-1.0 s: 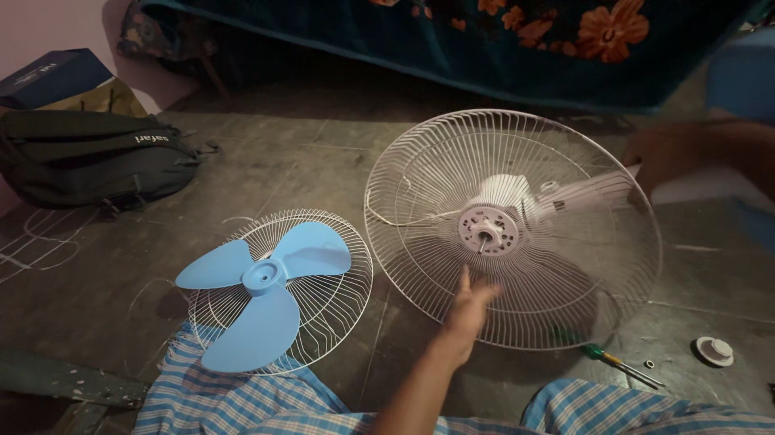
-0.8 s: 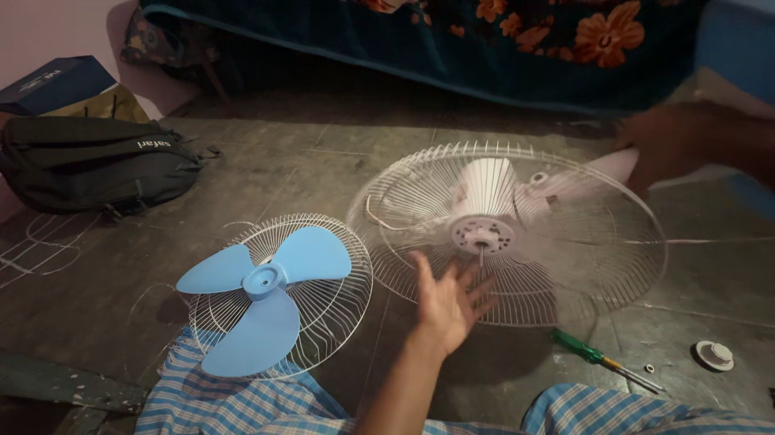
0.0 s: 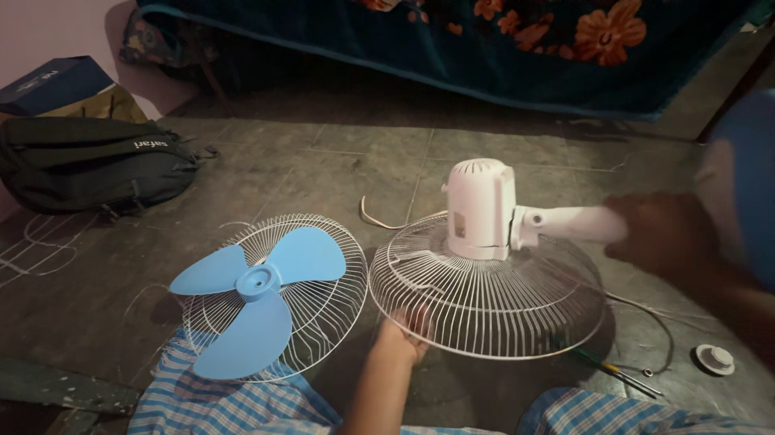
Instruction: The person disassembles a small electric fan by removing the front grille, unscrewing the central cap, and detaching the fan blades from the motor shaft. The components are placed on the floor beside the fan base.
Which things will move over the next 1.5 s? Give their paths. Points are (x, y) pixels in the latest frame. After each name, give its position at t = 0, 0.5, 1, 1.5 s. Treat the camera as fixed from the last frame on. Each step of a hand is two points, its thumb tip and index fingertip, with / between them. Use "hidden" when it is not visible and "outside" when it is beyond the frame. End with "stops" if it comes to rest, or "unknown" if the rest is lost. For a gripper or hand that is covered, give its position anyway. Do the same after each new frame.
white table fan with rear grille and blue base: (503, 236) (486, 252) (491, 268) (493, 277)
left hand: (406, 297)/(421, 301) (386, 291)/(394, 302) (405, 305)/(393, 346) (439, 302)/(390, 294)
right hand: (614, 253)/(610, 214) (577, 272)/(577, 236) (595, 297)/(590, 258) (594, 298)/(588, 257)

